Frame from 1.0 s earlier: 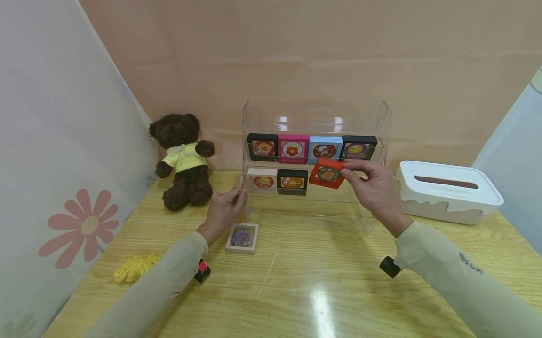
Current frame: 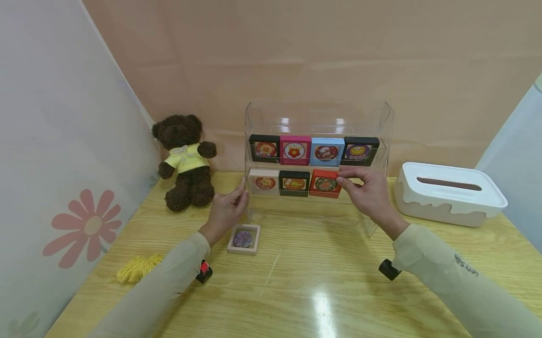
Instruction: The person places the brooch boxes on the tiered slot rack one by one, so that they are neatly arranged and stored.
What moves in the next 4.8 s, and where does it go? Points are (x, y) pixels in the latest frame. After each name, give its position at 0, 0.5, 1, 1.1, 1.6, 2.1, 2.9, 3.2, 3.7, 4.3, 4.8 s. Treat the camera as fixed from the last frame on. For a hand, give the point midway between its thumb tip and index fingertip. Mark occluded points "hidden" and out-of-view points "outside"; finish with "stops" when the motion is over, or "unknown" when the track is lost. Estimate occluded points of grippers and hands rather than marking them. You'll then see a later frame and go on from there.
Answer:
pale pink box with purple brooch: (244, 238) (244, 238) (244, 238) (244, 238) (244, 238) (244, 238) (244, 238) (244, 238) (242, 238) (244, 245) (250, 249)
right hand: (343, 178) (343, 178) (342, 178) (343, 174) (332, 177) (287, 218) (262, 237) (258, 240) (255, 238) (257, 245) (265, 249)

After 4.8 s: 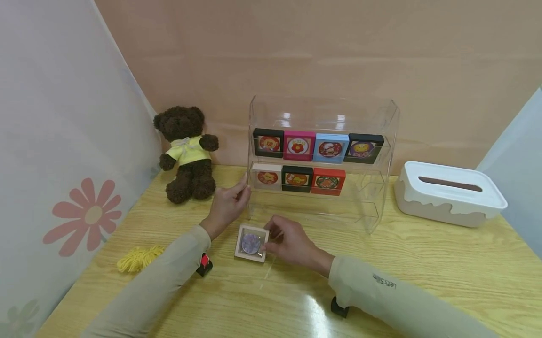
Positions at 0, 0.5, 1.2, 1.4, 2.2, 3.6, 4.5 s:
pale pink box with purple brooch: (252, 243) (256, 254) (292, 240) (302, 232) (354, 188) (364, 170) (358, 182)
right hand: (266, 244) (270, 248) (310, 233) (323, 226) (382, 183) (390, 163) (381, 177)

